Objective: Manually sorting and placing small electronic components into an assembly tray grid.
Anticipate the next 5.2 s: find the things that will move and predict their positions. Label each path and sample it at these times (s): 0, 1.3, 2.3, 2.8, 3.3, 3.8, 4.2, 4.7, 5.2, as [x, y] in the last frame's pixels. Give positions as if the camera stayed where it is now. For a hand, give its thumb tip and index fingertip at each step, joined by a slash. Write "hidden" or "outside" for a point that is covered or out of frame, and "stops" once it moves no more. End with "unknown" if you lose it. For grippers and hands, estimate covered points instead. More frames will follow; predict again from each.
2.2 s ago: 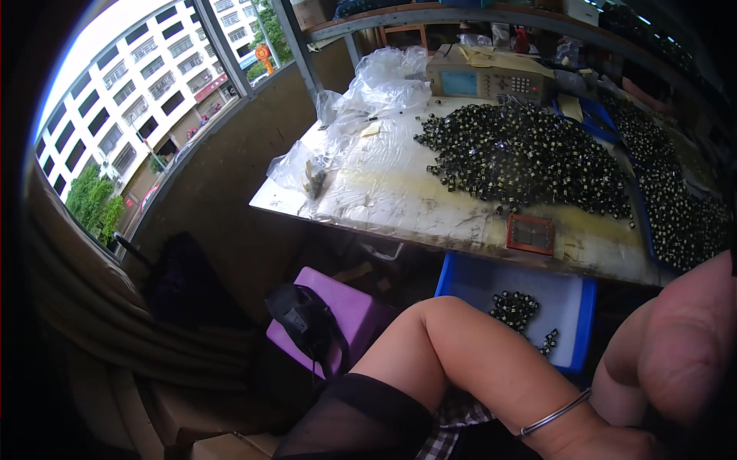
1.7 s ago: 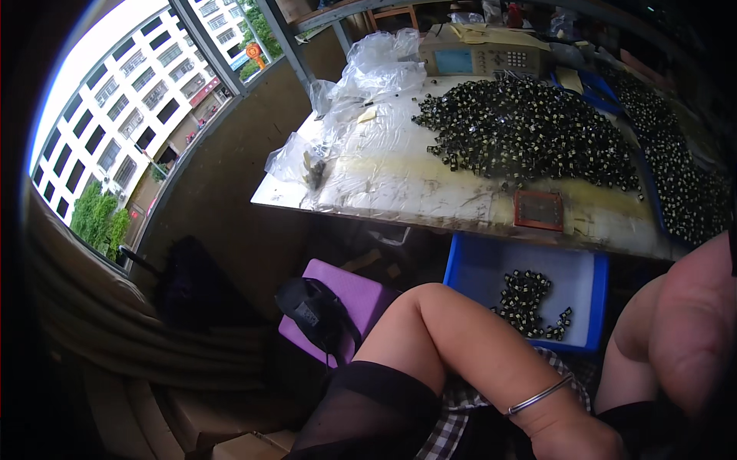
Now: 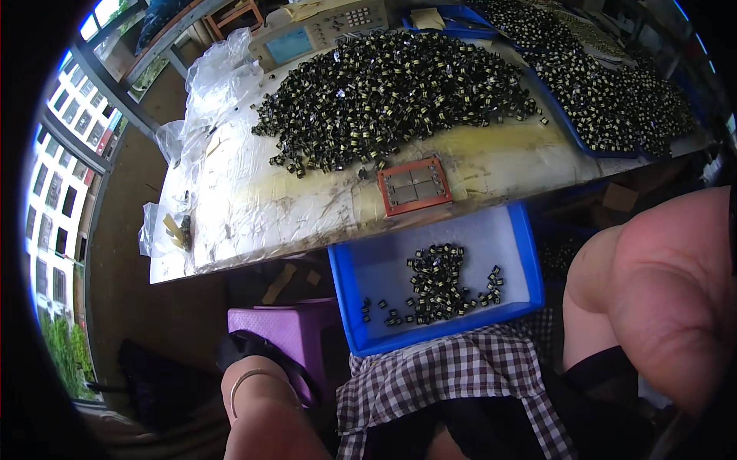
small black and yellow component: hidden [412, 141] [424, 166] [407, 187] [428, 208] hidden hidden hidden hidden
small black and yellow component: hidden hidden hidden hidden hidden [425, 146] [422, 176] [417, 183] [412, 182]
left hand: outside [370, 187]/[368, 176] [415, 190]/[411, 182] [384, 171]/[382, 163] [396, 179]/[391, 174] [418, 191]/[413, 184] [400, 171]/[397, 162] [390, 176]/[387, 169] [400, 185]/[404, 171]

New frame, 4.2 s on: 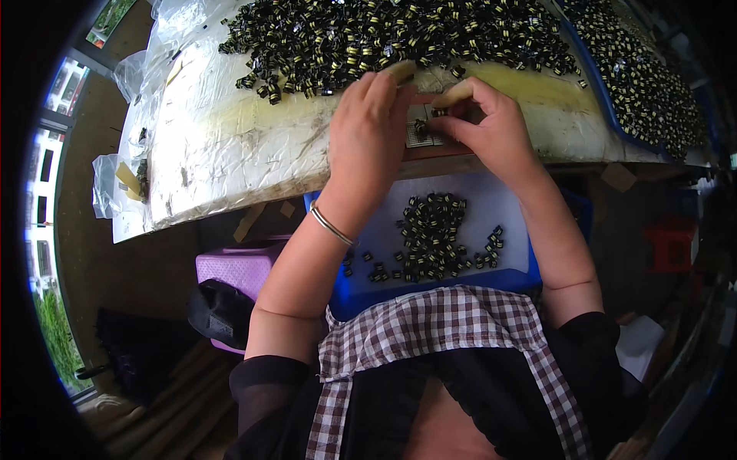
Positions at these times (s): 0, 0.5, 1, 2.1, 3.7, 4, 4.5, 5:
small black and yellow component: [439, 112] [431, 119] [425, 117] hidden hidden hidden hidden hidden
left hand: [413, 100]/[409, 89] [398, 106]/[394, 97] [411, 119]/[418, 102] [382, 90]/[375, 86] [389, 81]/[384, 75] [397, 91]/[394, 84] [430, 125]/[427, 116] [392, 92]/[388, 82]
right hand: [435, 122]/[441, 104] [435, 127]/[433, 113] [436, 121]/[433, 110] [433, 124]/[430, 113] [438, 122]/[430, 112] [436, 122]/[431, 108] [467, 42]/[474, 32] [440, 124]/[432, 106]

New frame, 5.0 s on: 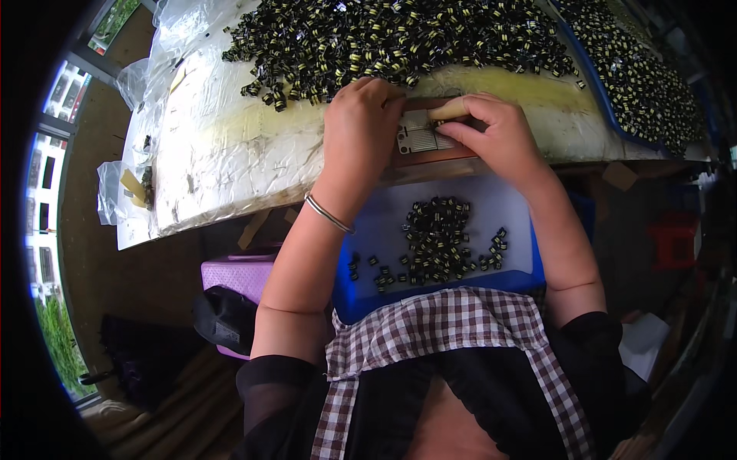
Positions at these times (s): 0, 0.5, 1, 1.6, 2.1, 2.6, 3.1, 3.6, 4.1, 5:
small black and yellow component: hidden hidden hidden [444, 108] [445, 109] [442, 108] [438, 120] [429, 120] hidden hidden
left hand: [399, 97]/[395, 87] [413, 120]/[403, 115] [436, 134]/[432, 124] [433, 129]/[437, 117] [433, 129]/[438, 117] [433, 131]/[438, 117] [418, 108]/[417, 92] [401, 101]/[390, 94] [412, 117]/[406, 106] [430, 131]/[436, 118]
right hand: [446, 128]/[437, 110] [442, 129]/[436, 117] [479, 43]/[486, 37] [450, 113]/[450, 98] [451, 113]/[448, 97] [450, 114]/[449, 101] [442, 123]/[440, 111] [438, 126]/[434, 114] [439, 100]/[442, 86] [452, 105]/[451, 92]

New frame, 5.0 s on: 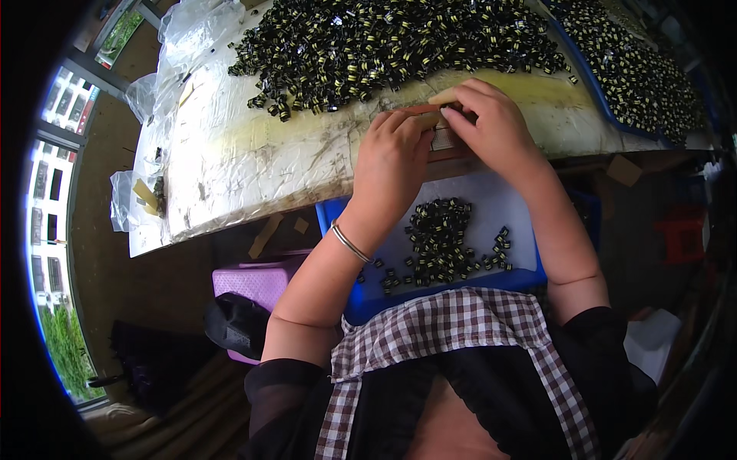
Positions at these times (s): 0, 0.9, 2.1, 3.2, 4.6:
small black and yellow component: hidden hidden hidden [440, 110] [446, 155]
left hand: [427, 134]/[432, 122] [411, 89]/[404, 85] [423, 129]/[413, 114] [430, 131]/[430, 121] [394, 122]/[390, 115]
right hand: [447, 109]/[446, 96] [438, 131]/[437, 120] [468, 96]/[462, 81] [449, 117]/[444, 99] [449, 107]/[457, 93]

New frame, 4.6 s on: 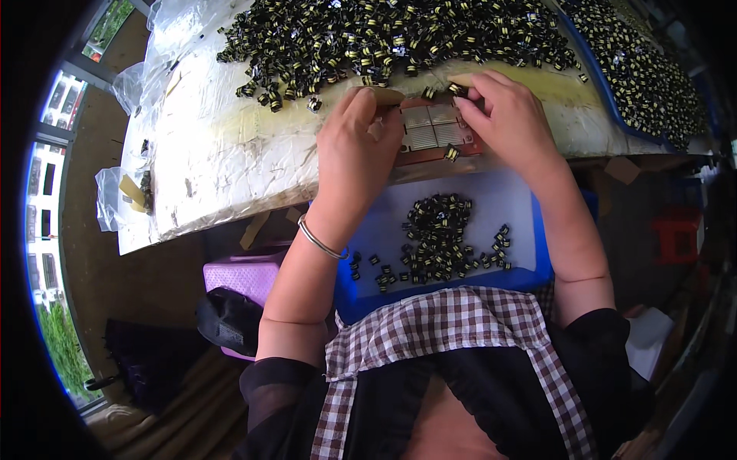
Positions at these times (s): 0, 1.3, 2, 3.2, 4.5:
small black and yellow component: [456, 89] [413, 126] [423, 118] [422, 114] hidden
left hand: [396, 113]/[391, 106] [395, 77]/[389, 67] [412, 126]/[417, 104] [413, 123]/[416, 103] [434, 128]/[436, 114]
right hand: [454, 100]/[463, 85] [433, 125]/[431, 115] [437, 120]/[434, 109] [435, 122]/[434, 107] [448, 105]/[452, 90]

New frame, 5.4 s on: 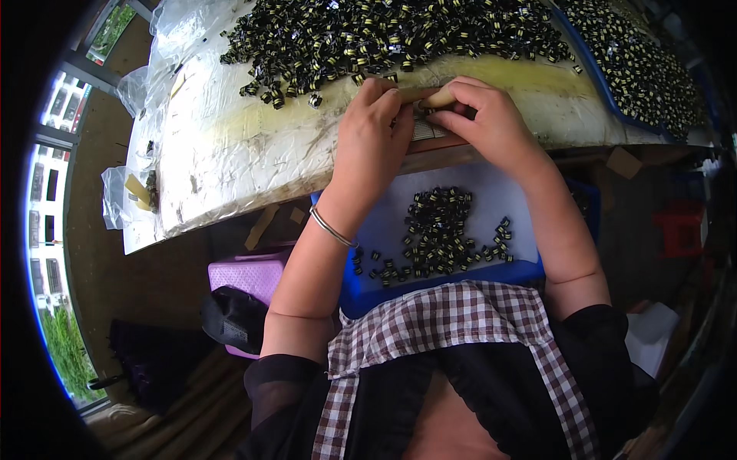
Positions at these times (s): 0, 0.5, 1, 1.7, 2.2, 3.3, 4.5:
small black and yellow component: [421, 110] [425, 112] [436, 133] [436, 133] [436, 133] hidden hidden
small black and yellow component: hidden hidden hidden [447, 88] [444, 97] [425, 111] hidden
left hand: [409, 106]/[414, 91] [411, 109]/[406, 101] [410, 112]/[398, 104] [417, 117]/[415, 106] [421, 117]/[424, 104] [409, 108]/[400, 104] [323, 96]/[319, 94]
right hand: [439, 116]/[433, 103] [438, 116]/[433, 101] [428, 87]/[425, 77] [441, 90]/[444, 77] [443, 105]/[446, 92] [436, 116]/[433, 102] [447, 93]/[449, 82]

